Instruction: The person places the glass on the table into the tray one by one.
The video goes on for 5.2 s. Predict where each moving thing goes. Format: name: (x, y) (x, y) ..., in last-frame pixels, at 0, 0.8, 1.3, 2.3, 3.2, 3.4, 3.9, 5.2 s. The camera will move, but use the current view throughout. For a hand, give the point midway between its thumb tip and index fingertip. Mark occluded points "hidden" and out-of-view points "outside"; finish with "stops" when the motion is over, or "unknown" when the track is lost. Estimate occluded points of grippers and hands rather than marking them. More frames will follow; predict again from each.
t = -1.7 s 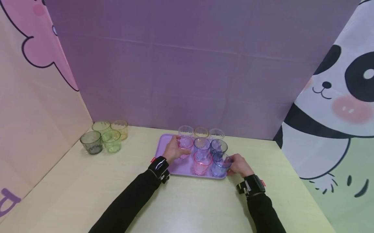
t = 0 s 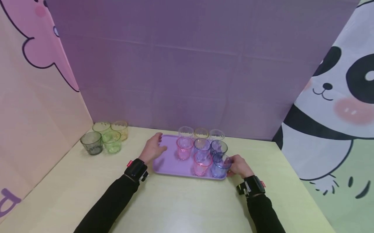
light green glass: (112, 142) (112, 142) (112, 142) (113, 140) (118, 142) (119, 142) (127, 142) (161, 148)
left hand: (165, 140) (143, 134) (127, 131) (117, 141) (118, 139) (120, 141) (129, 139) (164, 147)

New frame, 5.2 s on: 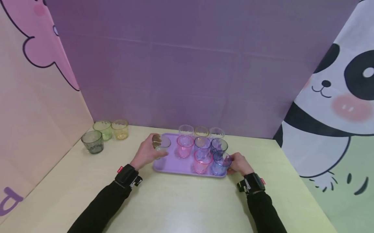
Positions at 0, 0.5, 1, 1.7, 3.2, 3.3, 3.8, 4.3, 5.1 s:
light green glass: (162, 146) (173, 154) (179, 157) (184, 159) stops
left hand: (165, 145) (176, 153) (182, 155) (186, 159) (161, 142) (158, 140) (147, 134) (130, 129) (97, 135)

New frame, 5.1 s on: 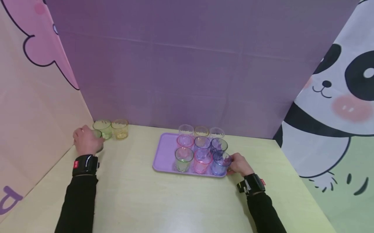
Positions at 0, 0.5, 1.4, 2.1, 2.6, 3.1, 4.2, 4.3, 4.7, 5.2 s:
dark gray glass: (95, 140) (94, 140) (97, 139) (113, 132) (142, 134) (156, 133) (169, 132) stops
left hand: (97, 135) (94, 136) (98, 133) (115, 124) (146, 129) (159, 128) (171, 129) stops

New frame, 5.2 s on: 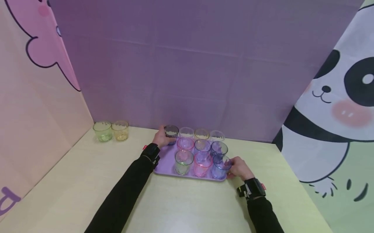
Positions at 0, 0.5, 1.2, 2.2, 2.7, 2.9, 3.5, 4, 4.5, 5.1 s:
amber yellow glass: (120, 131) (120, 131) (120, 131) (121, 129) (127, 129) (133, 130) (150, 134) (154, 137) (163, 142) (166, 147)
left hand: (172, 133) (170, 135) (147, 126) (123, 127) (129, 126) (134, 127) (152, 130) (156, 134) (166, 138) (169, 143)

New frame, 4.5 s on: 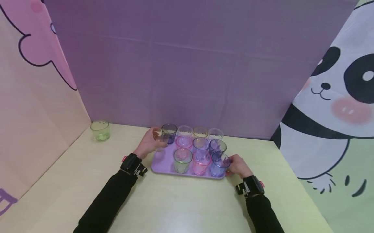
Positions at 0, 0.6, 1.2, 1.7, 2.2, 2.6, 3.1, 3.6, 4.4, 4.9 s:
amber yellow glass: (161, 140) (165, 145) stops
left hand: (165, 137) (168, 142) (168, 143) (168, 142) (158, 139) (150, 132) (129, 125) (111, 125) (100, 128) (104, 127)

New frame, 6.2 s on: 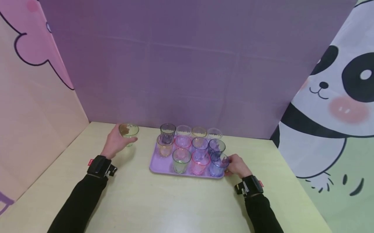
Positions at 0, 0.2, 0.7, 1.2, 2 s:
light green glass: (129, 134) (132, 135) (146, 143) (153, 151) (161, 158)
left hand: (132, 131) (137, 132) (150, 141) (157, 152) (164, 157)

